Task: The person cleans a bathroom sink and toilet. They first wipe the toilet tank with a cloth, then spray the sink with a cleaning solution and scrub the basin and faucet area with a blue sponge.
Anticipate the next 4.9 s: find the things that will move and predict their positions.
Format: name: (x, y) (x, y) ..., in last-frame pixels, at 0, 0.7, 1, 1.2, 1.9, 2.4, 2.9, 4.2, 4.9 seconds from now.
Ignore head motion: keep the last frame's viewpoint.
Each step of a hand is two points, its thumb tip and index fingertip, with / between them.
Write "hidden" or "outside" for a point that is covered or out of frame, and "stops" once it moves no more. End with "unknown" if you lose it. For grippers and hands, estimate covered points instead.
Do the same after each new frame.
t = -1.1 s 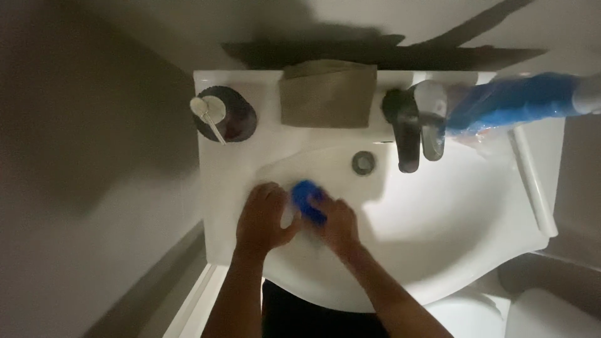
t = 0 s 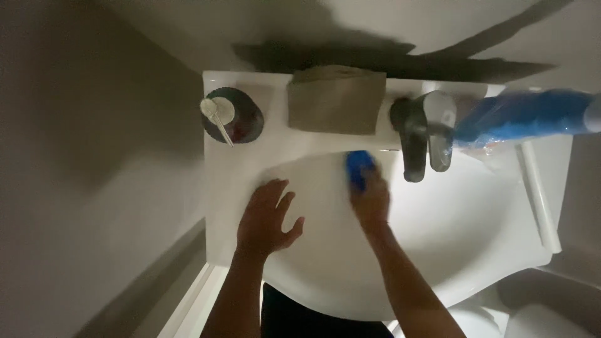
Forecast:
blue scrub brush: (359, 169) (385, 185) (344, 192) (337, 228) (306, 221) (309, 231) (373, 256) (373, 255) (358, 254)
right hand: (349, 183)/(359, 171) (376, 197)/(388, 183) (339, 202)/(344, 193) (341, 241)/(338, 226) (312, 245)/(308, 222) (308, 246)/(303, 230) (379, 271)/(375, 260) (380, 272)/(374, 261) (364, 269)/(366, 257)

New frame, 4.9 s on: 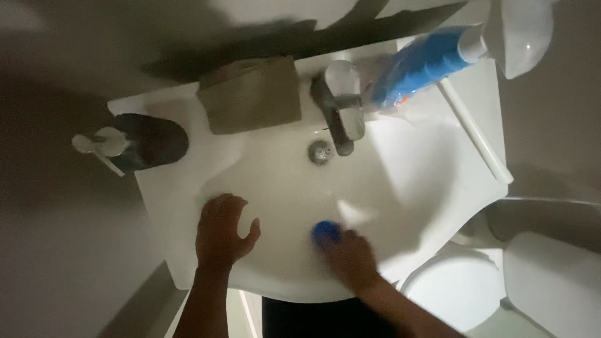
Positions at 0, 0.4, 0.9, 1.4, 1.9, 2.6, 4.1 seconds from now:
blue scrub brush: (327, 235) (405, 180) (286, 223) (369, 182) (273, 211) (294, 164) (327, 216)
right hand: (336, 247)/(335, 236) (410, 192)/(404, 177) (291, 247)/(288, 226) (360, 195)/(367, 190) (275, 228)/(274, 210) (292, 180)/(296, 172) (326, 225)/(331, 212)

